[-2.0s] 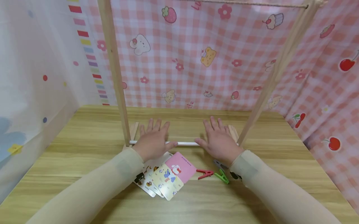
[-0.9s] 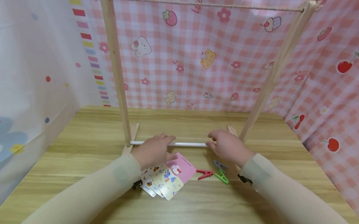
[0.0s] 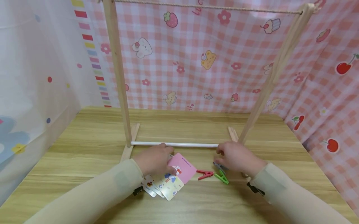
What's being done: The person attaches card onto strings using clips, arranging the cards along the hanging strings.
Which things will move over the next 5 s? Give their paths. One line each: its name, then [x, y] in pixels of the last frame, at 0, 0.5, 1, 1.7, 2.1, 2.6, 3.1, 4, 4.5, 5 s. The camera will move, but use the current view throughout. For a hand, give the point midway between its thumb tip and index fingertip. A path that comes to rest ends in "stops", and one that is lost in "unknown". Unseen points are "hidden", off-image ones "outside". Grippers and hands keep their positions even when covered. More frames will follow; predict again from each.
pink and yellow rabbit card: [174, 177] [174, 177] [173, 177] [173, 178] [173, 178] [173, 177] [173, 176] [174, 173] [174, 168] [177, 152]
grey clothes peg: [219, 167] [217, 165] [218, 165] [218, 166] [218, 166] [218, 167] [218, 166] [218, 155] [213, 145] [210, 132]
left hand: [175, 161] [173, 164] [173, 166] [173, 164] [173, 164] [173, 164] [174, 161] [173, 156] [172, 153] [170, 139]
right hand: [213, 157] [217, 167] [217, 169] [217, 169] [216, 169] [216, 168] [217, 166] [211, 155] [210, 144] [210, 133]

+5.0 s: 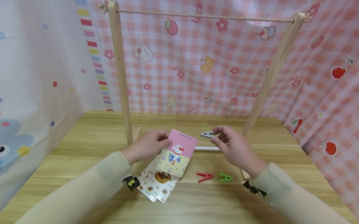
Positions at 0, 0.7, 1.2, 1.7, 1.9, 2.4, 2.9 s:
pink and yellow rabbit card: [177, 154] [172, 125] [169, 110] [167, 94] [166, 90] [165, 78] [164, 70]
grey clothes peg: [209, 134] [206, 119] [202, 108] [201, 91] [200, 86] [197, 70] [196, 54]
left hand: [171, 142] [164, 118] [160, 105] [156, 91] [155, 86] [154, 74] [153, 65]
right hand: [209, 135] [206, 116] [203, 106] [203, 92] [202, 87] [200, 72] [200, 55]

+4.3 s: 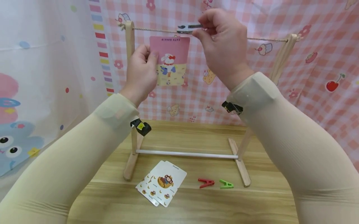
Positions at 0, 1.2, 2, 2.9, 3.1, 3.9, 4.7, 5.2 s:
grey clothes peg: [189, 29] [181, 35] [178, 39] [176, 41] stops
right hand: [195, 30] [184, 35] [180, 38] [177, 37] [176, 37] [175, 35] stops

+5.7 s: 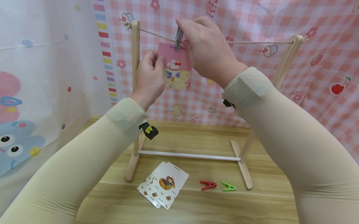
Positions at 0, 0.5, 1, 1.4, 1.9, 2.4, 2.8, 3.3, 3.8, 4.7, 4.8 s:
grey clothes peg: [179, 38] [180, 33] [179, 30] stops
left hand: [164, 58] [165, 56] [164, 58] [164, 69] [161, 87] [164, 111] [170, 128] [175, 148] [176, 158] [174, 168] [174, 168]
right hand: [179, 32] [183, 30] [194, 45] [205, 67] [208, 101] [209, 124] [209, 136] [205, 151] [202, 159] [199, 172] [199, 173]

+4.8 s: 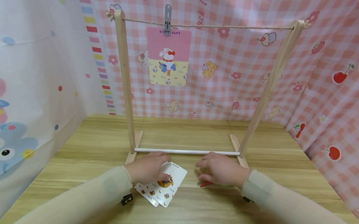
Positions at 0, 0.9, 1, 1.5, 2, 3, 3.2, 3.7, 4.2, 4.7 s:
red clothes peg: [206, 184] [203, 183] [203, 183] [202, 183] [205, 182] [205, 180] [204, 180] [204, 179] [203, 176] [203, 172]
right hand: [197, 170] [196, 174] [196, 175] [196, 177] [200, 183] [199, 180] [198, 180] [199, 179] [198, 176] [198, 172]

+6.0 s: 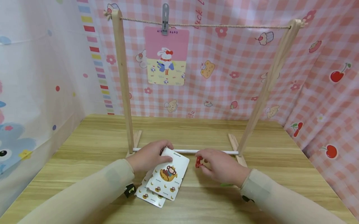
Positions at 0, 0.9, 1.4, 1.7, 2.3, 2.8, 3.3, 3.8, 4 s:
white monkey card: [168, 174] [171, 168] [170, 166] [169, 164] [174, 151] [177, 142] [180, 133] [185, 123] [187, 120]
red clothes peg: [199, 162] [200, 158] [201, 154] [202, 151] [204, 144] [206, 136] [210, 127] [211, 120] [212, 117]
left hand: [173, 153] [173, 149] [173, 144] [174, 143] [176, 139] [177, 130] [178, 122] [180, 112] [182, 109]
right hand: [196, 160] [197, 157] [199, 153] [200, 150] [203, 144] [206, 137] [212, 128] [214, 121] [215, 118]

